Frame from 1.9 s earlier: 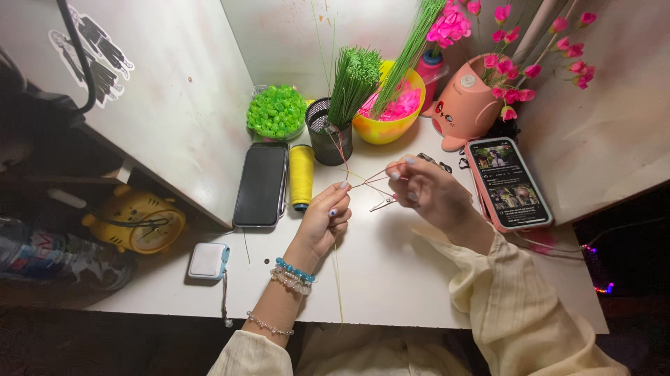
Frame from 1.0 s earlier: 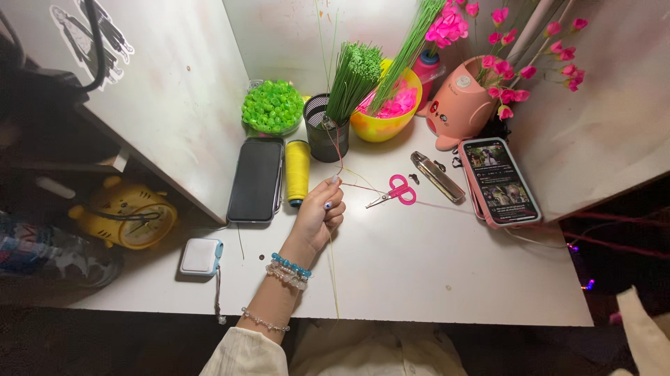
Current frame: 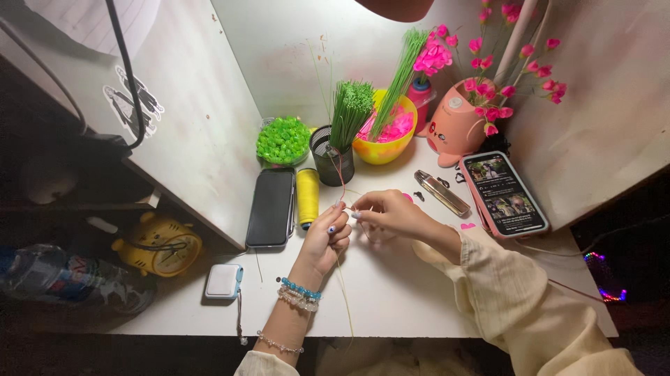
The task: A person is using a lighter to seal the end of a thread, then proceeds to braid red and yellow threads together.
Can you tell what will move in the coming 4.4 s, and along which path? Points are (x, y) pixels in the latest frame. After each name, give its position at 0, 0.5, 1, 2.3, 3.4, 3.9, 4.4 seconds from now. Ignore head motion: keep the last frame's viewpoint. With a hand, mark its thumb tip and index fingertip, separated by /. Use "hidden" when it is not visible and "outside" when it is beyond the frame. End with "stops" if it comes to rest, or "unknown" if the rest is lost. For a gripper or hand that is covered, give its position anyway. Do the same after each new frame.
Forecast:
red thread: (345, 201) (355, 203) (364, 202) (366, 185) (371, 191) (368, 190) (374, 194)
left hand: (342, 203)/(343, 210) (352, 208)/(361, 209) (372, 229)/(378, 234) (371, 228)/(377, 235) (362, 216)/(367, 219) (362, 213)/(372, 226) (372, 224)/(379, 236)
right hand: (359, 218)/(356, 210) (370, 201)/(368, 205) (373, 204)/(371, 208) (365, 165)/(360, 169) (375, 192)/(373, 195) (378, 199)/(374, 203) (379, 194)/(374, 197)

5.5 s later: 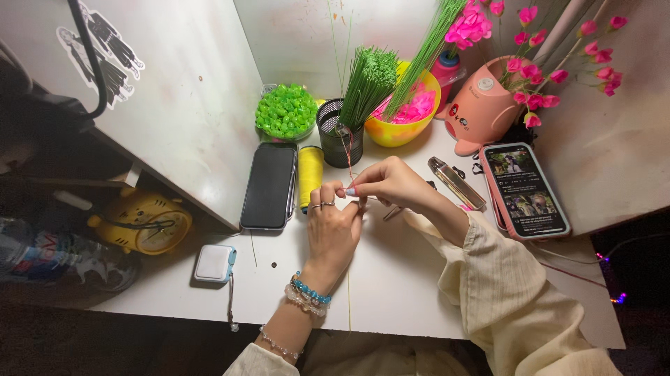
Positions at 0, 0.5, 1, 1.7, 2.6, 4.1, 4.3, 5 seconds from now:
red thread: (351, 183) (387, 173) (389, 172) (408, 157) (432, 185) (434, 232) (424, 245) (414, 267)
pink fabric flower petal: hidden hidden hidden hidden (504, 248) (410, 213) (393, 211) (368, 178)
left hand: (362, 207)/(356, 213) (363, 207)/(359, 216) (361, 208)/(357, 214) (362, 209)/(358, 215) (359, 205)/(360, 211) (364, 206)/(369, 210) (365, 206)/(368, 209) (374, 206)/(360, 177)
right hand: (358, 193)/(351, 190) (416, 164)/(408, 166) (429, 151)/(413, 157) (448, 172)/(454, 136) (493, 199)/(487, 194) (495, 303)/(473, 299) (476, 337)/(471, 341) outside

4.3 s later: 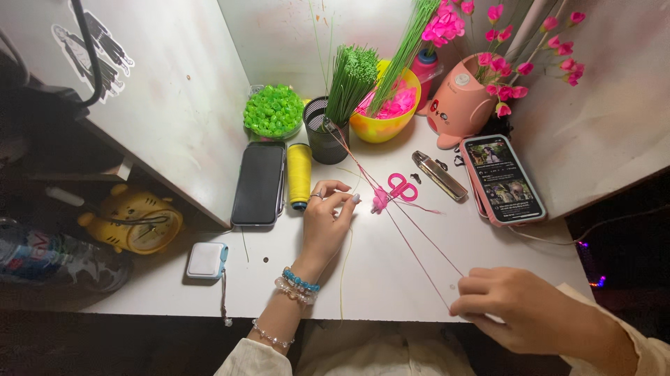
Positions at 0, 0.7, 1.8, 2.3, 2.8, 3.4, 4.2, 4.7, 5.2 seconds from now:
red thread: (410, 232) (401, 253) (410, 259) (413, 260) (402, 255) (389, 247) stops
yellow thread: (344, 263) (348, 263) (346, 273) (368, 211) (371, 252) (379, 239) (379, 239) (379, 239) (373, 233)
pink fabric flower petal: (380, 201) (355, 170) (387, 223) (403, 194) stops
left hand: (353, 198)/(356, 201) (362, 198)/(348, 171) (392, 231)/(386, 237) (414, 256)/(391, 253) (348, 183)/(352, 188) (381, 234)/(386, 244) (440, 334)/(446, 335) (371, 246)/(351, 259) (345, 179)/(330, 159)
right hand: (462, 316)/(458, 320) (454, 373)/(441, 362) outside/(465, 373) outside (463, 371)/outside (455, 364)/(464, 366) (389, 277)/(389, 279) (371, 208)/(373, 202) (364, 201)/(365, 190)

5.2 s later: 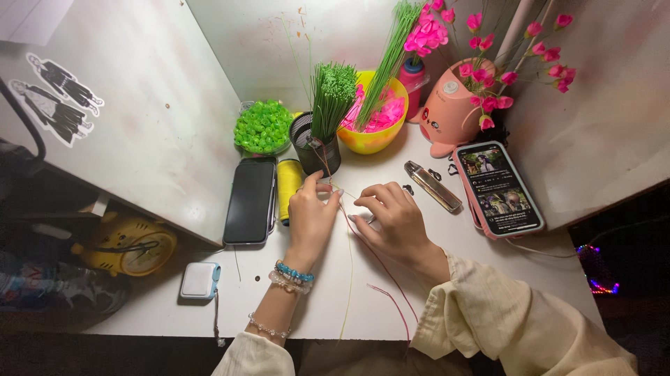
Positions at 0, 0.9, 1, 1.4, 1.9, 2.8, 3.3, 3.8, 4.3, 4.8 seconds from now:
red thread: (377, 256) (358, 226) (358, 226) (356, 217) (358, 217) (361, 204) (358, 205) (363, 226) stops
yellow thread: (351, 261) (346, 254) (346, 253) (344, 255) (345, 257) (346, 246) (339, 248) (338, 263) (340, 272) (330, 271)
pink-handled scissors: (388, 206) (388, 206) (388, 206) (388, 206) (388, 206) (388, 206) (388, 206) (388, 206) (388, 206) (376, 196)
pink fabric flower petal: (397, 206) (397, 206) (397, 206) (397, 206) (397, 206) (397, 206) (397, 206) (393, 203) (395, 137) hidden
left hand: (338, 192)/(323, 173) (339, 192)/(323, 175) (337, 192)/(323, 174) (349, 192)/(348, 186) (353, 203)/(351, 198) (354, 206)/(352, 202) (356, 203)/(355, 197) stops
right hand: (356, 215)/(357, 205) (348, 196)/(347, 199) (350, 196)/(348, 199) (354, 191)/(350, 197) (357, 185)/(354, 191) (349, 160)/(344, 166) (348, 164)/(344, 168) (395, 209)/(389, 191) (398, 143)/(397, 141) (381, 209)/(377, 200)

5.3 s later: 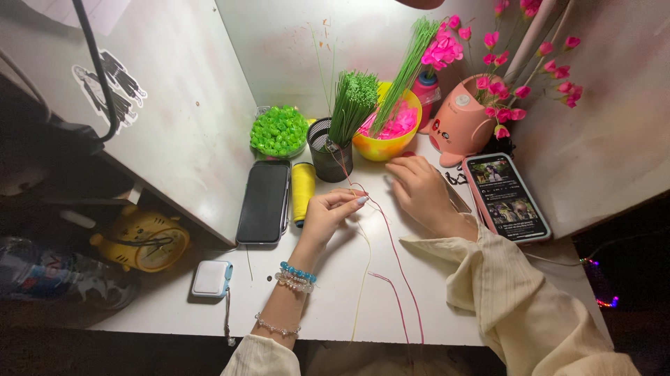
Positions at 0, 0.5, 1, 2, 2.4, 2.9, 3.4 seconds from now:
red thread: (385, 221) (385, 220) (404, 219) (375, 199) (359, 193) (358, 188) (379, 190)
yellow thread: (368, 256) (370, 256) (370, 260) (364, 262) (357, 272) stops
left hand: (366, 202)/(364, 198) (369, 210)/(367, 203) (368, 197)/(375, 202) (378, 212)/(376, 209) (367, 207)/(362, 212) (368, 208)/(361, 214) (375, 210)/(368, 213)
right hand: (390, 181)/(385, 171) (365, 191)/(360, 191) (396, 203)/(390, 200) (401, 185)/(389, 191) (368, 196)/(351, 187) (369, 193)/(363, 192) (408, 172)/(404, 177)

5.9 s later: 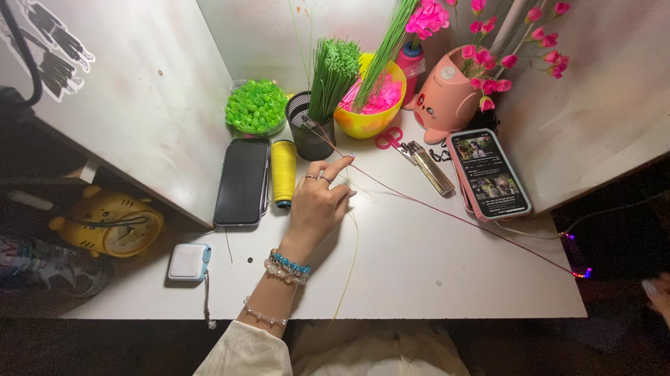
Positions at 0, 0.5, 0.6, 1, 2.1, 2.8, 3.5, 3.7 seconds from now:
red thread: (408, 197) (343, 161) (342, 163) (342, 166) (341, 159) (335, 154) (351, 189) (349, 189)
left hand: (351, 190)/(347, 193) (350, 189)/(347, 191) (346, 188)/(343, 193) (346, 199)/(342, 201) (344, 202)/(339, 204) (345, 175)/(328, 150) (334, 169)/(337, 163) (334, 170)/(336, 162)
right hand: (635, 283)/(635, 268) (354, 171)/(346, 156) (354, 166)/(350, 170) (351, 160)/(346, 162) (352, 117)/(350, 106) (341, 143)/(333, 133) (342, 161)/(335, 144) (344, 167)/(336, 163)

